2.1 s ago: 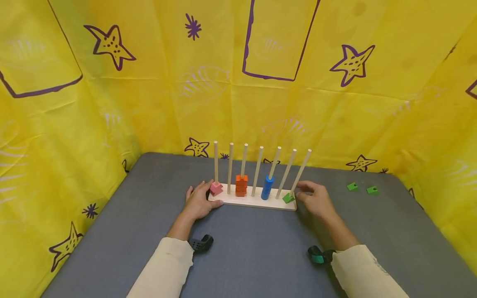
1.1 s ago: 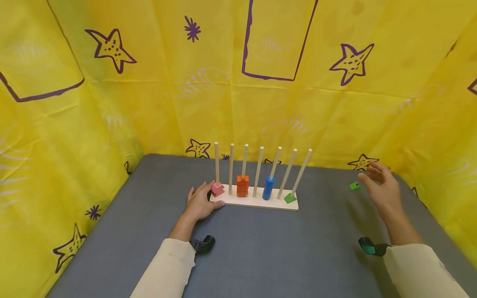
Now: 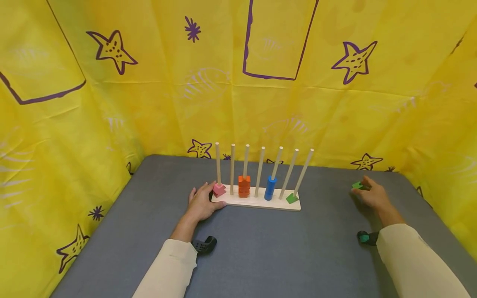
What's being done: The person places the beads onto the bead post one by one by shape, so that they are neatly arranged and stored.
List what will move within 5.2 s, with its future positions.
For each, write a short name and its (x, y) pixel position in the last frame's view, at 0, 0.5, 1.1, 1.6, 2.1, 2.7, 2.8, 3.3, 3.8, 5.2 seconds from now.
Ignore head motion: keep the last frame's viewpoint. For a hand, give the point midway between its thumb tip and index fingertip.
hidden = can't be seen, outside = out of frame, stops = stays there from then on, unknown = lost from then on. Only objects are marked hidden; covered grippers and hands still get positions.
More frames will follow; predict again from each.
green bead: (357, 185) (356, 189) (356, 190) (354, 192) (351, 193) (355, 181) (357, 177) (355, 163) (345, 149) (308, 155)
right hand: (358, 182) (356, 187) (353, 190) (353, 193) (350, 194) (355, 181) (357, 177) (356, 163) (345, 149) (304, 158)

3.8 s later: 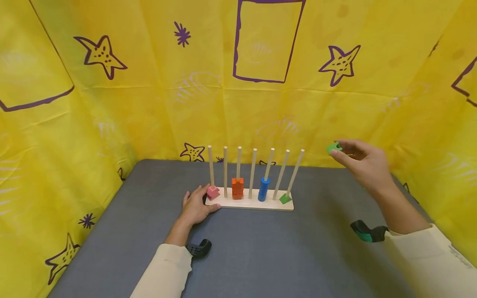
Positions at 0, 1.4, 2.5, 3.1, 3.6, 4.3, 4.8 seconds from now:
green bead: (333, 148) (298, 156) (287, 193) stops
right hand: (334, 149) (295, 158) (284, 193) (300, 186) (344, 172) (378, 181) (374, 184)

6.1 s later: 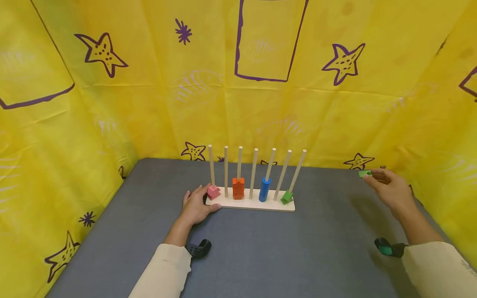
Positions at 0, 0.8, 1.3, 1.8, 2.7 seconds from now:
green bead: (364, 174) (326, 147) (305, 148) (300, 159) hidden
right hand: (368, 174) (326, 147) (303, 148) (298, 159) unknown

